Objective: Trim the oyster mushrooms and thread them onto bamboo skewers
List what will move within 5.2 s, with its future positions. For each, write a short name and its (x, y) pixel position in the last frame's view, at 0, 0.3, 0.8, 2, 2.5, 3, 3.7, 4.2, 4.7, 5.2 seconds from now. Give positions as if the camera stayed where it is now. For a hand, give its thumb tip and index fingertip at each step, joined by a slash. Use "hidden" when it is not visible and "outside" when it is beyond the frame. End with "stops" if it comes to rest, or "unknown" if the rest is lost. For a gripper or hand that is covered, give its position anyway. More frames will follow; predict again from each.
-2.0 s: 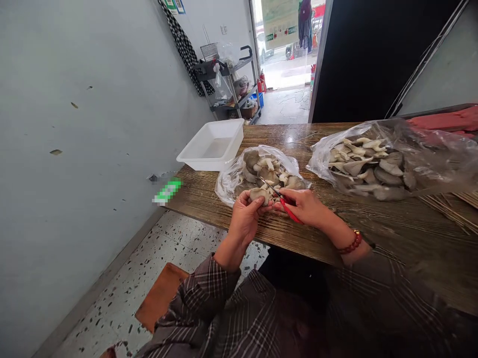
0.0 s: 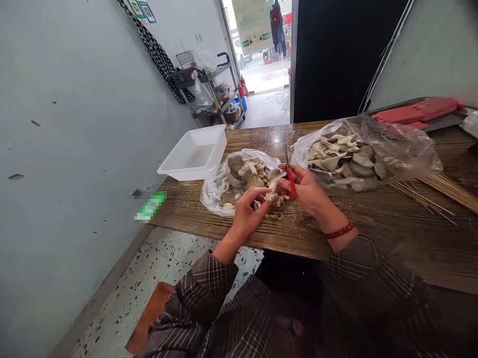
red-handled scissors: (290, 175) (288, 176) (286, 179) (274, 203) (273, 206) (274, 195) (278, 184) (276, 184) (281, 181) (275, 184)
small oyster mushroom with pale stem: (273, 186) (276, 184) (259, 192) (246, 195) (241, 194) (258, 198) (263, 185) (267, 188) (272, 184) (267, 187)
left hand: (274, 204)/(272, 194) (267, 193)/(266, 189) (256, 193)/(249, 191) (250, 197)/(243, 194) (243, 197)/(238, 194) (264, 200)/(259, 193) (270, 196)/(258, 179) (270, 201)/(263, 178) (276, 193)/(269, 182) (271, 194)/(271, 193)
right hand: (277, 180)/(278, 168) (275, 184)/(272, 170) (272, 183)/(272, 171) (262, 207)/(265, 208) (261, 207)/(267, 214) (266, 203)/(262, 187) (270, 195)/(268, 177) (270, 198)/(267, 177) (273, 193)/(272, 173) (273, 196)/(269, 176)

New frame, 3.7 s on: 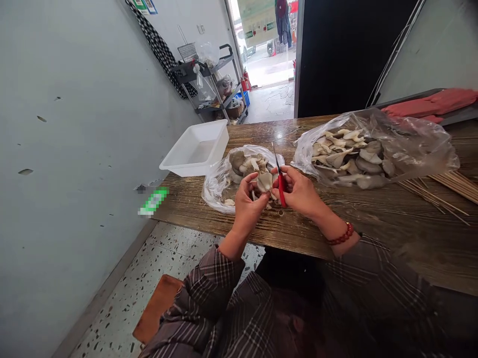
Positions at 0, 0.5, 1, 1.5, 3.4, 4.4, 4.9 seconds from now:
red-handled scissors: (280, 181) (278, 180) (283, 177) (277, 180) (319, 153) (307, 165) (306, 164)
grey-capped oyster mushroom: hidden hidden hidden hidden hidden (277, 182) (268, 175)
left hand: (272, 193)/(260, 176) (272, 198)/(264, 174) (278, 190)/(271, 179) (273, 191)/(273, 190) unknown
right hand: (271, 192)/(270, 173) (272, 195)/(269, 173) (275, 190)/(274, 170) (275, 193)/(271, 172) (306, 156)/(320, 139) (294, 165)/(301, 153) (294, 166)/(300, 151)

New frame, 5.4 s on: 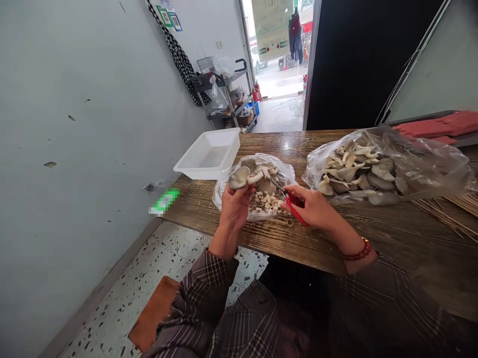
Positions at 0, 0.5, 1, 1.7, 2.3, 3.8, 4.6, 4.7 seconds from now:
red-handled scissors: (288, 201) (285, 203) (279, 210) (291, 194) (286, 196) (287, 197) (299, 188) (303, 187)
grey-capped oyster mushroom: (242, 178) (253, 187) (248, 190) (258, 191) (269, 197) (278, 202) (270, 197) (270, 194)
left hand: (253, 184)/(245, 178) (264, 195)/(248, 185) (256, 196)/(246, 192) (265, 199)/(257, 192) (276, 199)/(272, 197) (282, 208)/(281, 208) (274, 198)/(270, 196) (275, 196)/(271, 195)
right hand: (281, 205)/(280, 193) (275, 205)/(270, 207) (267, 209)/(270, 218) (276, 200)/(279, 189) (282, 204)/(278, 186) (285, 206)/(280, 190) (291, 198)/(288, 186) (289, 196)/(289, 184)

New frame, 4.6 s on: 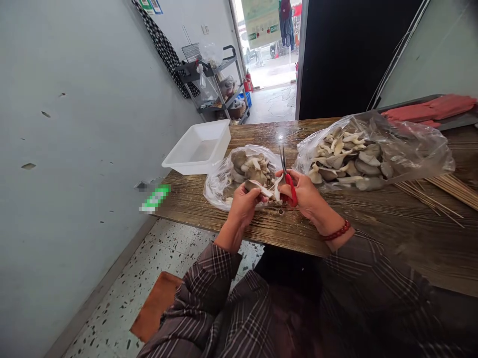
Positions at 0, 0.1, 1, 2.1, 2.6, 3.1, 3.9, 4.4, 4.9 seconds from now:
red-handled scissors: (288, 178) (291, 177) (368, 147) (306, 168) (299, 169) (298, 169) (276, 197) (275, 199) (274, 205)
grey-capped oyster mushroom: (259, 188) (260, 186) (338, 143) hidden hidden hidden hidden hidden hidden
large grey oyster mushroom: hidden hidden hidden (250, 174) (251, 171) (239, 173) (248, 191) (254, 197) (249, 205)
left hand: (264, 189)/(260, 188) (264, 187)/(261, 186) (328, 150)/(328, 147) (246, 176)/(245, 175) (252, 178)/(248, 175) (246, 173)/(244, 172) (249, 182)/(246, 178) (253, 190)/(250, 188) (249, 198)/(243, 195)
right hand: (279, 188)/(278, 176) (278, 186)/(278, 174) (358, 137)/(364, 131) (293, 168)/(298, 158) (288, 173)/(293, 160) (288, 173)/(292, 160) (267, 201)/(267, 189) (264, 202)/(264, 192) (263, 208)/(271, 211)

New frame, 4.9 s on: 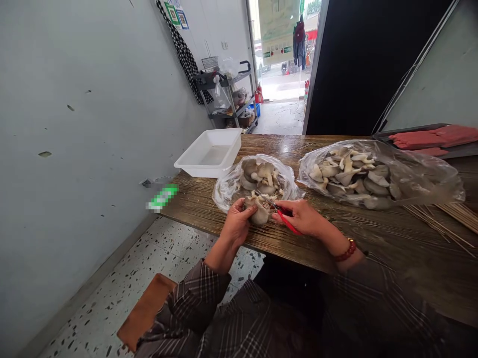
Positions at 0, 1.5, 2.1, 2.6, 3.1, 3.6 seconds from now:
red-handled scissors: (282, 215) (297, 188) (294, 191) (307, 184) (292, 184) (373, 167)
large grey oyster mushroom: (258, 212) (279, 188) (283, 190) (271, 191) (276, 187) (327, 155)
left hand: (260, 205)/(253, 202) (289, 195)/(283, 192) (286, 199)/(285, 194) (281, 191)/(275, 189) (293, 192)/(284, 187) (335, 160)/(323, 157)
right hand: (272, 217)/(279, 220) (285, 195)/(291, 178) (287, 200)/(288, 180) (292, 191)/(297, 175) (285, 192)/(288, 174) (355, 167)/(370, 149)

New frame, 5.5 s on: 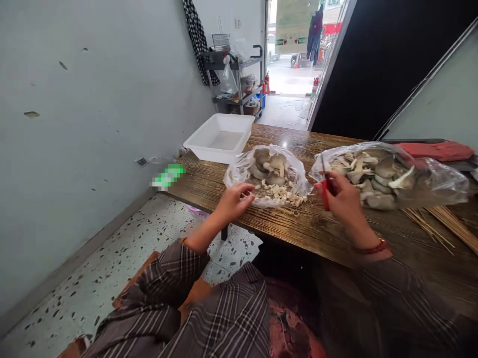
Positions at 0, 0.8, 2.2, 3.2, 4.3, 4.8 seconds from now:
red-handled scissors: (325, 186) (302, 196) (301, 199) (284, 202) (331, 191) hidden
small white plastic bag of mushrooms: (267, 177) (260, 175) (260, 177) (258, 173) (261, 177) (261, 177)
left hand: (253, 195)/(256, 190) (270, 207)/(271, 209) (270, 213)/(272, 215) (247, 190)/(249, 193) (299, 268)/(301, 266) (311, 282)/(308, 281)
right hand: (309, 186)/(313, 175) (297, 200)/(301, 190) (300, 205)/(299, 194) (285, 206)/(283, 195) (318, 188)/(324, 172) unknown

